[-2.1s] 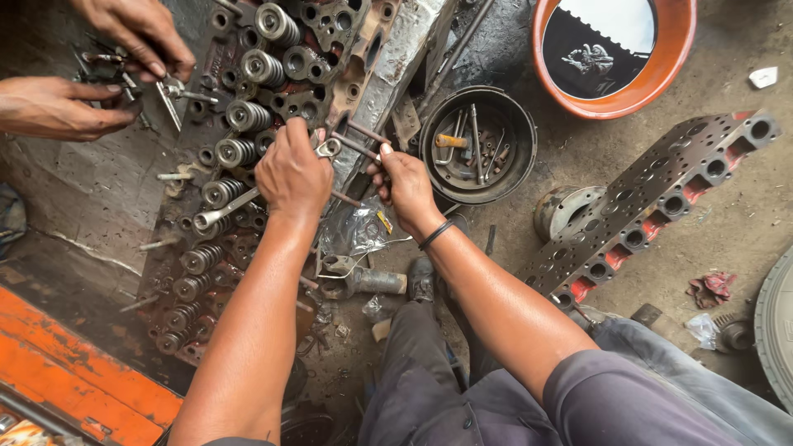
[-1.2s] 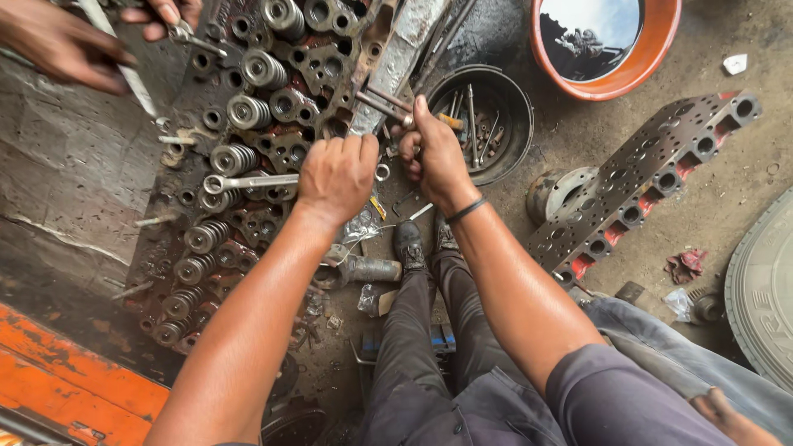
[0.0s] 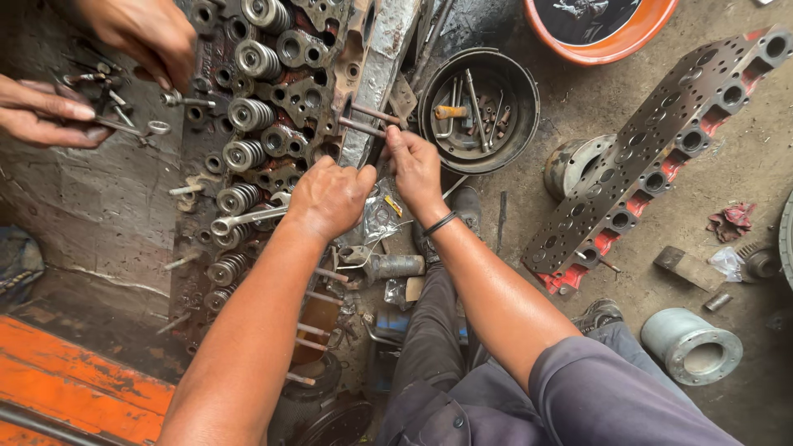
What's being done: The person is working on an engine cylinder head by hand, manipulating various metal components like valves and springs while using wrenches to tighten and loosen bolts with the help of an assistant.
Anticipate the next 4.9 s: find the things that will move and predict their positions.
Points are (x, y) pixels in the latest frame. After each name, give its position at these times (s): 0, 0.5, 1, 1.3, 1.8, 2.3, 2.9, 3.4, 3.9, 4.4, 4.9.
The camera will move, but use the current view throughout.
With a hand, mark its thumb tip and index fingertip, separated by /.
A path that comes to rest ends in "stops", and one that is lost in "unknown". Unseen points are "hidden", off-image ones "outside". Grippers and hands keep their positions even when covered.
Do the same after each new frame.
small hex nut: hidden hidden hidden hidden hidden hidden hidden hidden (403, 151) (389, 141) (387, 142)
right hand: (389, 130)/(383, 150) (415, 116)/(385, 156) (414, 106)/(390, 147) (407, 112)/(386, 161) (409, 115)/(388, 154) (406, 111)/(387, 145) (398, 112)/(382, 157) (402, 109)/(379, 150) (403, 153)/(392, 140) (393, 151)/(395, 131) (390, 149)/(390, 134)

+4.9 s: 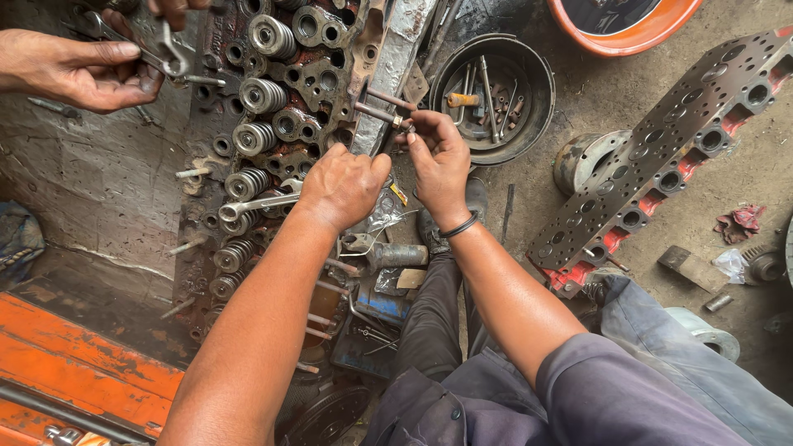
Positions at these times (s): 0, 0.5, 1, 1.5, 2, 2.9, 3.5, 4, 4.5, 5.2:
right hand: (411, 134)/(412, 118) (416, 124)/(409, 120) (427, 112)/(400, 153) (433, 106)/(397, 156) (430, 101)/(402, 142) (406, 119)/(412, 128) (397, 120)/(403, 126) (403, 114)/(396, 132) (401, 113)/(405, 128) (403, 105)/(400, 137)

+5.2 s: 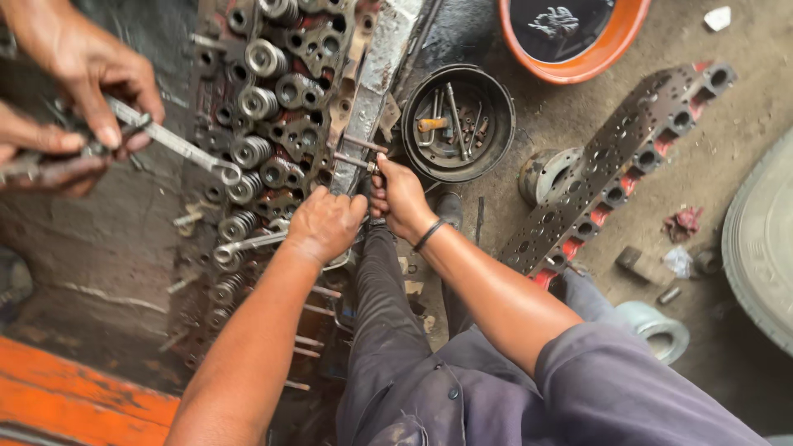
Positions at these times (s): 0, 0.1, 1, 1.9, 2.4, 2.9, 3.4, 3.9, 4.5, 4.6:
long offset ring wrench: (287, 235) (285, 234) hidden hidden hidden (361, 187) (363, 221) (389, 221) (398, 231) (398, 231)
silver combination wrench: (306, 233) (305, 233) hidden hidden hidden hidden (345, 209) (354, 202) stops
left hand: (352, 214)/(351, 213) (351, 210)/(351, 211) (363, 213)/(373, 198) (354, 206)/(369, 155) (353, 208)/(362, 156) (350, 205)/(361, 155) (362, 202)/(362, 187) (360, 196)/(358, 203) (357, 201)/(350, 197) (356, 204)/(351, 198)
right hand: (380, 154)/(378, 181) (388, 155)/(383, 188) (382, 161)/(377, 172) (379, 151)/(371, 165) (383, 155)/(376, 182) (382, 157)/(375, 178) (354, 231)/(354, 235) (385, 224)/(371, 227) (395, 221)/(385, 231) (394, 221)/(385, 231)

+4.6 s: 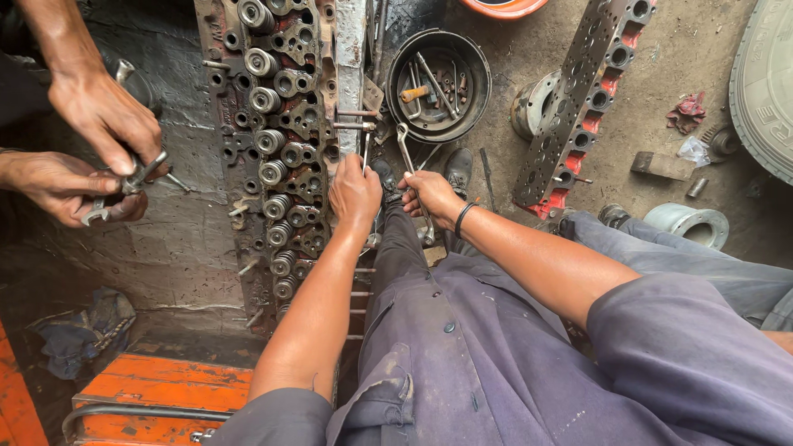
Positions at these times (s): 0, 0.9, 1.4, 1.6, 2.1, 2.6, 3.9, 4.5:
long offset ring wrench: (414, 183) (404, 181) (395, 185) (396, 186) (393, 188) (392, 186) (387, 188) (392, 181)
left hand: (367, 167)/(361, 163) (365, 164)/(357, 155) (367, 156)/(364, 144) (370, 154)/(366, 143) (367, 155)/(363, 146) (369, 158)/(362, 155) stops
right hand: (407, 175)/(402, 187) (396, 171)/(392, 190) (397, 153)/(385, 191) (397, 152)/(388, 189) (395, 154)/(382, 190) (395, 152)/(382, 185) (384, 169)/(378, 197) (385, 176)/(384, 195)

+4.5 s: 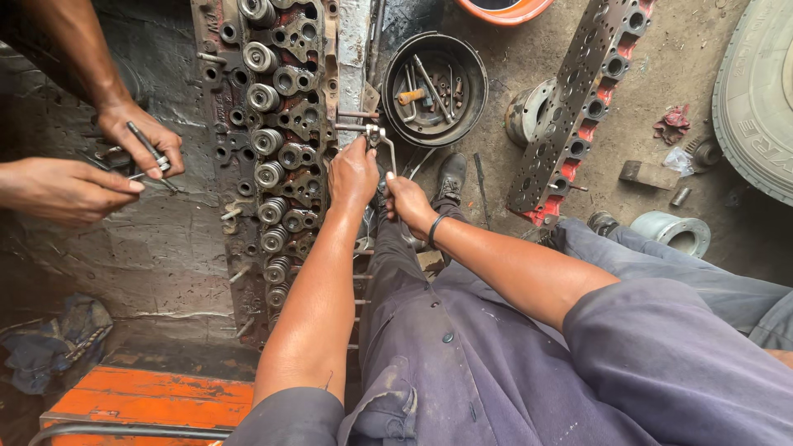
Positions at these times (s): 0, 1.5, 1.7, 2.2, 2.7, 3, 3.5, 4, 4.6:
left hand: (372, 151)/(364, 150) (371, 161)/(365, 154) (370, 204)/(362, 199) (376, 195)/(375, 180) (368, 184)/(374, 184) (355, 180)/(366, 184) (364, 182)/(375, 181) stops
right hand: (389, 175)/(387, 194) (373, 184)/(377, 181) (369, 186)/(377, 183) (374, 175)/(380, 182) (400, 167)/(384, 189) (399, 175)/(384, 201) (402, 174)/(388, 202) (403, 181)/(392, 213) (404, 181)/(391, 214)

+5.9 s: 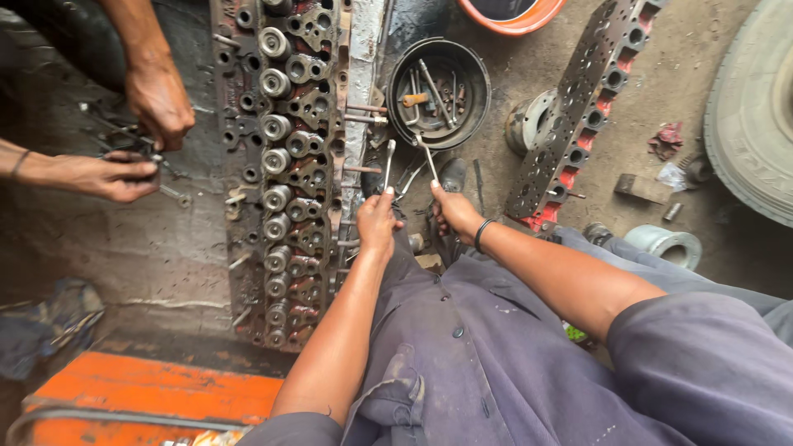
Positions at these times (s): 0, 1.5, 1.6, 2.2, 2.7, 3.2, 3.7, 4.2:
long offset ring wrench: (436, 182) (427, 164) (423, 152) (402, 118) (404, 118) (402, 118) (421, 247) (394, 248)
silver combination wrench: (387, 180) (385, 154) (386, 156) (385, 155) (384, 152) (385, 152) (386, 163) (381, 162)
left hand: (387, 189)/(390, 204) (394, 160)/(386, 161) (396, 160)/(387, 163) (391, 162)/(385, 163) (388, 157)/(384, 162) (389, 157)/(386, 160) (392, 153)/(395, 157) (391, 155)/(394, 158)
right hand: (434, 182)/(438, 213) (420, 171)/(418, 191) (416, 158)/(408, 173) (391, 126)/(390, 138) (390, 127)/(390, 136) (392, 128)/(392, 137) (418, 253)/(414, 269) (385, 248)/(384, 265)

